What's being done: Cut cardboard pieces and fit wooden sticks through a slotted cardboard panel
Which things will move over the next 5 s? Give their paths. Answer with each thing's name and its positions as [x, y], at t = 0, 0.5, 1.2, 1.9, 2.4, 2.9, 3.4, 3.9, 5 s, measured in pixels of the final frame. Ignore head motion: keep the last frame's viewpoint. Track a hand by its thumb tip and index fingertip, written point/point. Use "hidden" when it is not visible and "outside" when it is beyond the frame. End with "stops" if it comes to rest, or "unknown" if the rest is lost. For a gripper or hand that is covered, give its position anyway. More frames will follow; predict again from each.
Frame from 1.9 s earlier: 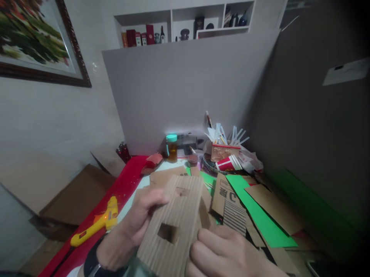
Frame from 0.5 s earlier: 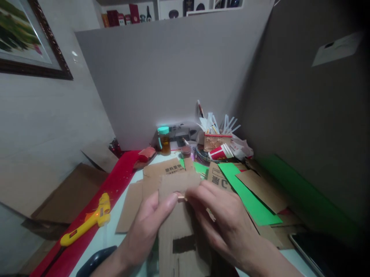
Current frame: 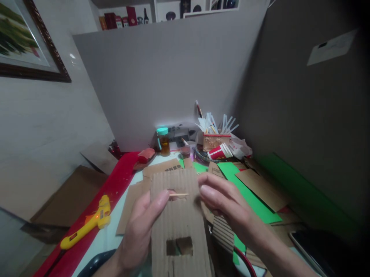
slotted cardboard panel: [179, 225] [181, 227] [182, 226] [167, 216] [199, 181] [183, 198] [180, 190] [179, 188] [169, 186]
thin wooden stick: [179, 195] [180, 196] [179, 195] hidden hidden hidden [195, 182] [173, 207] [175, 207]
left hand: [171, 188]/[181, 191] [170, 190]/[180, 197] [171, 188]/[182, 197] [168, 184]/[170, 193] [166, 182]/[169, 197] [177, 196]/[180, 212] [167, 181]/[176, 200] [163, 183]/[179, 184] [162, 190]/[167, 191]
right hand: [196, 187]/[201, 198] [192, 185]/[197, 187] [190, 194]/[193, 205] [200, 213]/[182, 203] [204, 175]/[221, 194] [205, 171]/[212, 192] [200, 184]/[202, 197] [186, 215]/[178, 216] [194, 208]/[185, 205]

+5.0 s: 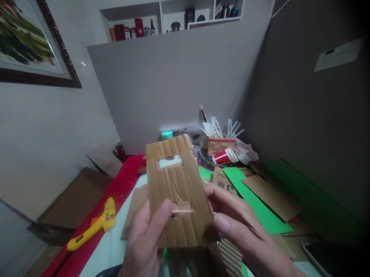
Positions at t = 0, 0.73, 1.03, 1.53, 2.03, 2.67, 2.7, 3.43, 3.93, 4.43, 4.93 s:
slotted cardboard panel: [176, 191] [181, 201] [183, 206] [178, 212] [177, 212] [178, 212] [177, 212] [150, 182] [151, 183] [159, 195] [159, 193]
thin wooden stick: [182, 212] [191, 217] [191, 220] [199, 222] [198, 222] [199, 224] [199, 224] [167, 180] [166, 180] [182, 194] [181, 192]
left hand: [169, 195]/[173, 195] [180, 208]/[181, 192] [175, 208]/[182, 190] [191, 224]/[186, 196] [195, 230]/[189, 199] [198, 228]/[191, 193] [197, 226]/[191, 193] [169, 186]/[158, 191] [168, 184]/[159, 188] [180, 201]/[176, 188] [178, 197]/[178, 192]
right hand: [203, 214]/[193, 211] [195, 211]/[190, 216] [203, 207]/[194, 210] [210, 206]/[194, 220] [211, 188]/[195, 224] [205, 201]/[203, 224] [207, 197]/[203, 219] [206, 194]/[206, 196] [200, 198]/[199, 197] [201, 201]/[198, 196] [208, 180]/[209, 176]

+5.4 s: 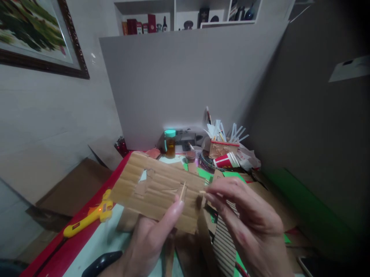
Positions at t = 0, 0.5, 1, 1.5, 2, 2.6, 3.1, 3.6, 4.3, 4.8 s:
slotted cardboard panel: [159, 191] [159, 196] [158, 198] [157, 198] [155, 199] [124, 163] [96, 180] [67, 196] [99, 203] [53, 185]
thin wooden stick: [183, 192] [188, 197] [190, 200] [190, 199] [189, 199] [142, 162] [116, 176] [89, 191] [121, 204] [77, 181]
short wooden stick: [203, 192] [188, 201] [187, 202] [187, 203] [187, 204] [191, 200] [177, 230] [179, 250] [183, 252] [179, 254]
left hand: [180, 196]/[178, 181] [185, 206]/[188, 199] [186, 210]/[192, 207] [186, 211]/[193, 204] [185, 210]/[192, 208] [146, 168]/[136, 175] unknown
right hand: [209, 196]/[206, 196] [204, 211]/[195, 206] [202, 212]/[191, 207] [202, 211]/[191, 208] [203, 216]/[192, 211] [195, 200]/[192, 201] [186, 229]/[183, 239] [181, 252]/[176, 251] [183, 256]/[181, 258] [178, 261]/[182, 273]

